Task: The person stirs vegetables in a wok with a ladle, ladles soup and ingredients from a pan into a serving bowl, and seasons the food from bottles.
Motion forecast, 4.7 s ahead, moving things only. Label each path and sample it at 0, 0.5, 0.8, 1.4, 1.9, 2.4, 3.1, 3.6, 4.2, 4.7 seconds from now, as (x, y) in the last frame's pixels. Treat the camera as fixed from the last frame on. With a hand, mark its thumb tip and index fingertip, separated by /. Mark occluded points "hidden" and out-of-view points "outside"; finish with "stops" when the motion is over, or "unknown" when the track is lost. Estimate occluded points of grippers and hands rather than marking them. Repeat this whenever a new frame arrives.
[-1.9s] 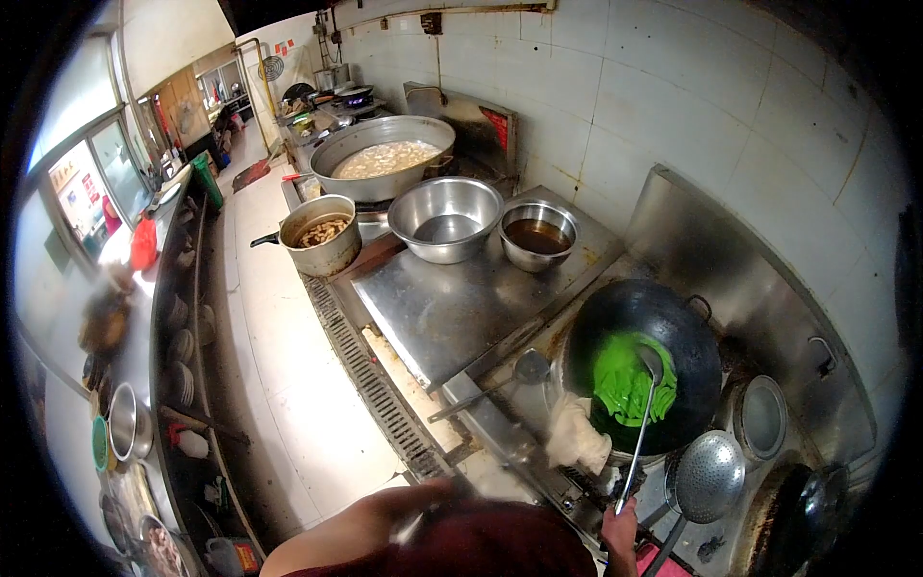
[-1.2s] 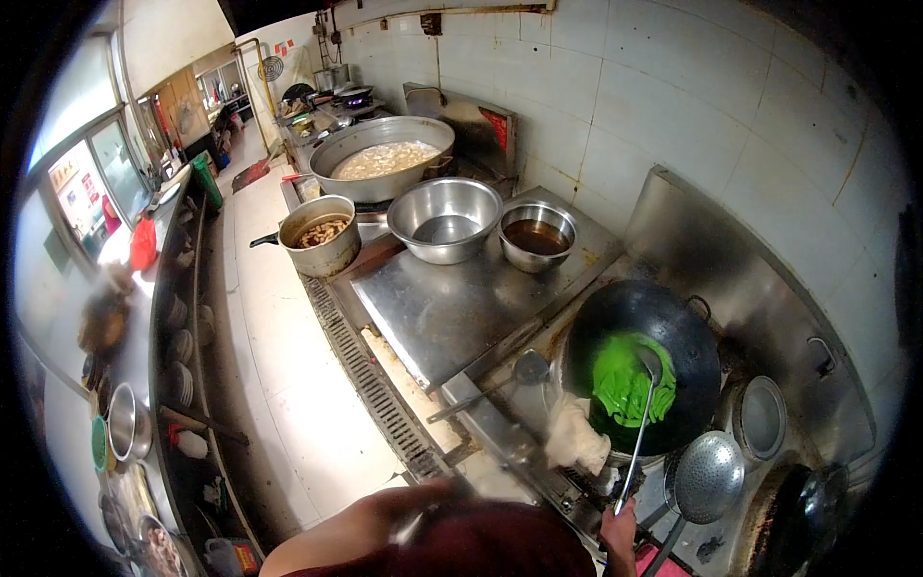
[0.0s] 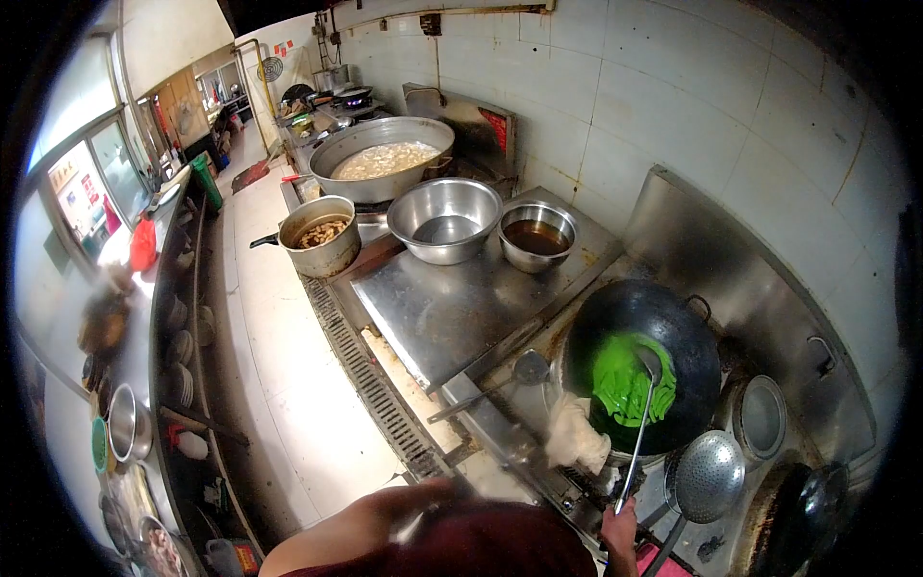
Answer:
long-handled steel wok ladle: (646, 404) (646, 403) (646, 405) (646, 404) (646, 404) (646, 404) (645, 410) (640, 419) (662, 410) (683, 400)
right hand: (611, 509)/(625, 500) (611, 509)/(625, 501) (610, 510)/(624, 502) (610, 509)/(626, 499) (610, 510)/(627, 498) (610, 509)/(629, 497) (614, 507)/(627, 502) (607, 512)/(616, 498) (636, 493)/(647, 477) (661, 475)/(671, 459)

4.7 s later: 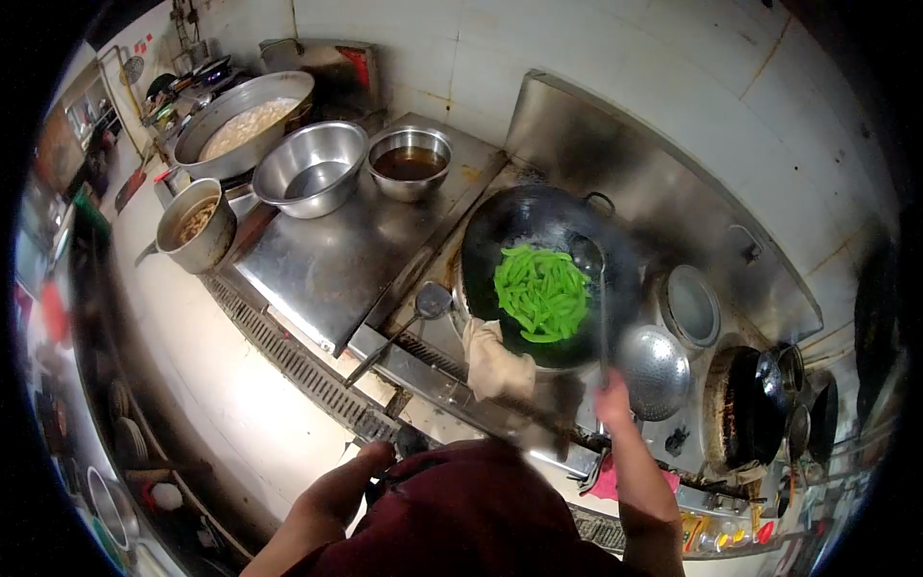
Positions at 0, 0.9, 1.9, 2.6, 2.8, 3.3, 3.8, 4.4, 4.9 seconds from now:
long-handled steel wok ladle: (603, 303) (608, 296) (577, 332) (586, 306) (554, 325) (579, 306) hidden hidden hidden
left hand: (390, 464)/(391, 459) (391, 461)/(386, 458) (358, 461)/(353, 460) (360, 506)/(357, 507) (362, 521)/(360, 521) (353, 534)/(350, 531) (278, 516)/(280, 517) (220, 488)/(223, 489) (147, 425)/(152, 429)
right hand: (600, 385)/(606, 366) (614, 411)/(614, 388) (566, 407)/(574, 390) (590, 406)/(588, 388) (582, 419)/(589, 385) (589, 390)/(597, 360) (566, 373)/(572, 358) (200, 363)/(196, 343) (87, 283)/(86, 278)

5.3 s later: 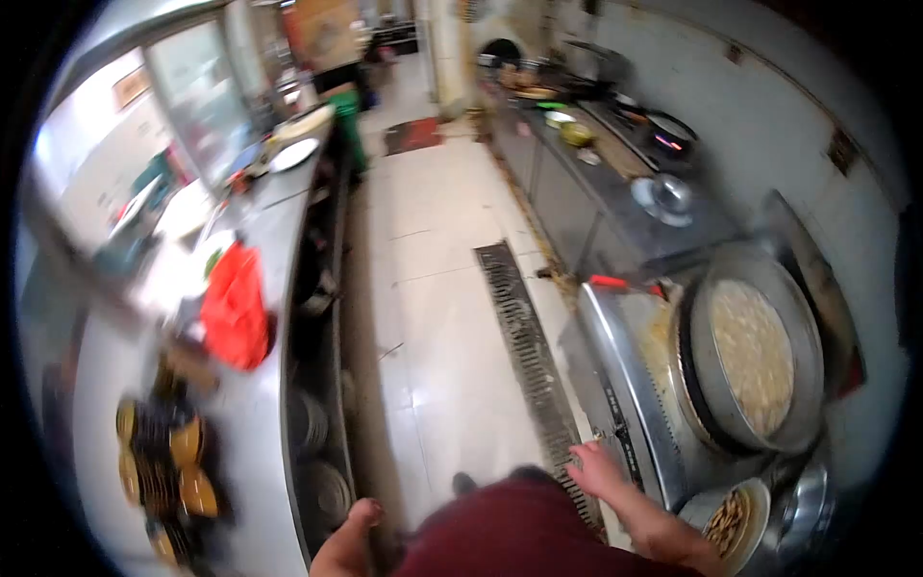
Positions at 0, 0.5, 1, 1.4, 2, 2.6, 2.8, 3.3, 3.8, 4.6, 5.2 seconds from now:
large steel soup scoop: (668, 195) (668, 195) (668, 195) (669, 194) (682, 190) (683, 162) (680, 145) (689, 102) (632, 102) (407, 130) (271, 174)
black pan with wooden handle: (669, 128) (669, 128) (669, 128) (669, 128) (669, 128) (669, 128) (667, 126) (659, 119) (604, 109) (403, 137) (286, 202)
left hand: (377, 517)/(376, 513) (425, 314)/(425, 317) (453, 213)/(449, 215) (558, 137)/(557, 139) (630, 123)/(627, 122) (641, 116)/(640, 122) (642, 120)/(638, 121) (622, 113)/(620, 114) (571, 112)/(573, 115) (408, 153)/(404, 155) (329, 186)/(324, 192)
right hand: (570, 467)/(573, 450) (570, 270)/(574, 269) (602, 203)/(610, 203) (655, 220)/(666, 221) (649, 216)/(652, 218) (637, 183)/(641, 183) (639, 165)/(641, 164) (657, 117)/(660, 121) (634, 112)/(643, 106) (438, 117)/(434, 124) (316, 131)/(312, 137)

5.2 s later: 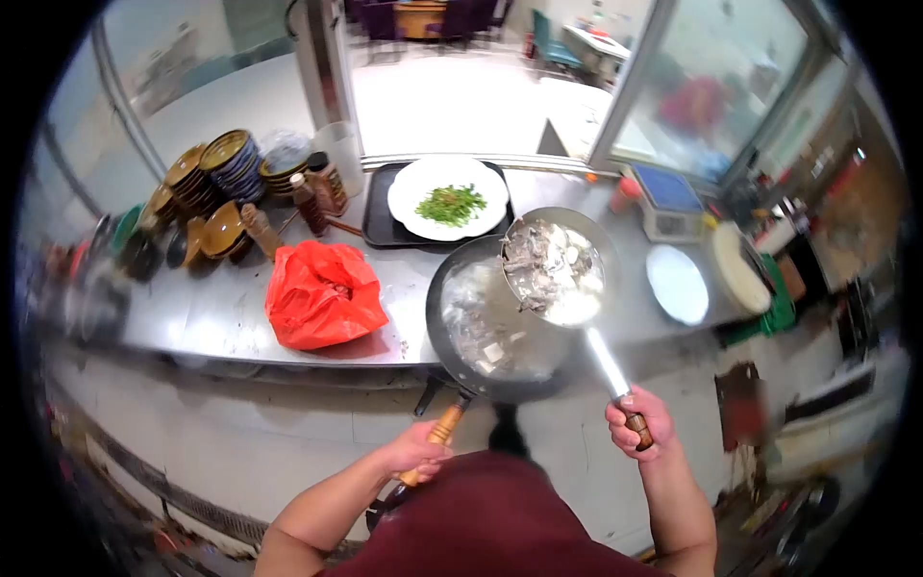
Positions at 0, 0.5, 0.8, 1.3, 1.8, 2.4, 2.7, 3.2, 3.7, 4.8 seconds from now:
large steel soup scoop: (557, 271) (495, 171) (487, 172) (494, 169) (490, 158) (470, 162) (454, 199) (447, 292) (446, 310) (465, 234)
black pan with wooden handle: (499, 323) (452, 305) (454, 316) (455, 321) (454, 320) (455, 319) (455, 318) (454, 316) (459, 310) (454, 319)
left hand: (453, 459)/(448, 445) (489, 415)/(479, 410) (504, 415)/(494, 412) (499, 417)/(490, 415) (496, 419)/(487, 416) (493, 419)/(484, 416) (489, 419)/(480, 417) stops
right hand: (629, 401)/(615, 392) (563, 228)/(563, 230) (539, 217)/(540, 218) (535, 212)/(537, 212) (535, 200)/(536, 200) (531, 200)/(524, 183) (548, 240)/(534, 215) (538, 299)/(521, 288) (548, 338)/(527, 324) (557, 271)/(548, 275)

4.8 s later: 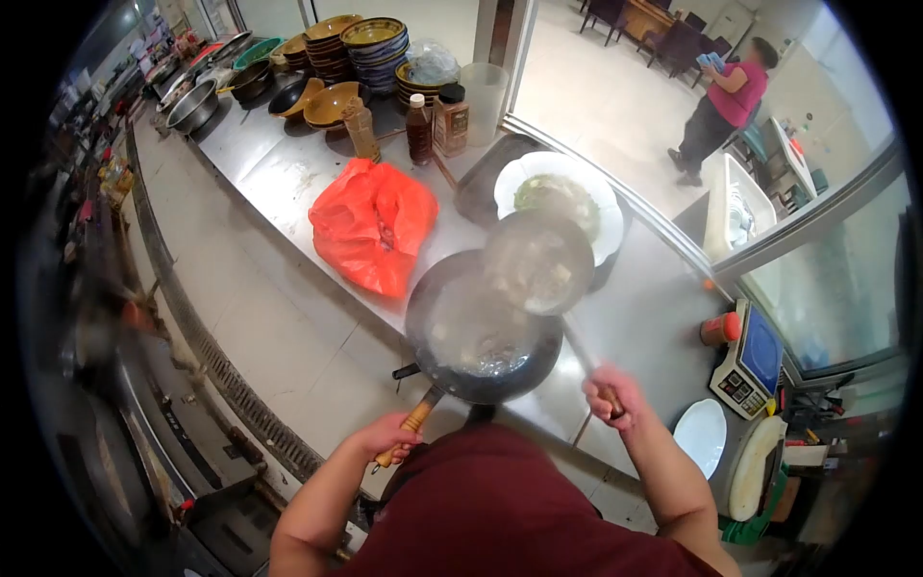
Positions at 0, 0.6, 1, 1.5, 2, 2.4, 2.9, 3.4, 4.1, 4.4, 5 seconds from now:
large steel soup scoop: (539, 267) (606, 210) (610, 197) (540, 259) (492, 314) (467, 328) (462, 337) (472, 330) (467, 315) (518, 283) (601, 200)
right hand: (597, 374)/(587, 367) (623, 277)/(622, 276) (629, 270)/(630, 264) (611, 357)/(614, 317) (545, 412)/(546, 385) (532, 434)/(526, 400) (536, 444)/(531, 408) (533, 431)/(524, 415) (532, 422)/(519, 412) (577, 390)/(565, 378) (612, 281)/(611, 273)

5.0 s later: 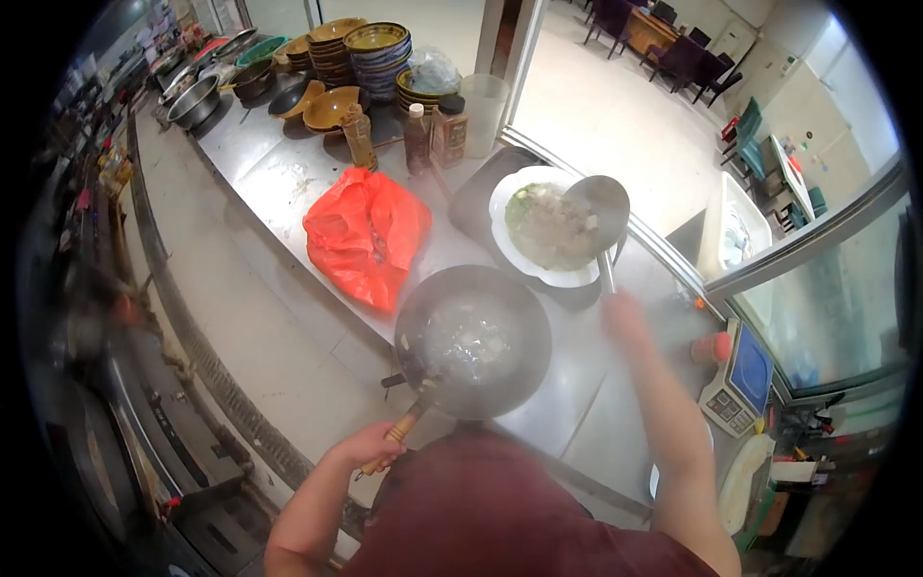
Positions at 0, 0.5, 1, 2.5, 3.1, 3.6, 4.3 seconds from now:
large steel soup scoop: (596, 219) (597, 199) (527, 327) (565, 245) (605, 198) (555, 225) (467, 331)
right hand: (604, 301)/(603, 292) (631, 289)/(639, 262) (570, 420)/(580, 381) (599, 341)/(593, 326) (629, 273)/(630, 256) (617, 334)/(626, 296) (539, 425)/(537, 391)

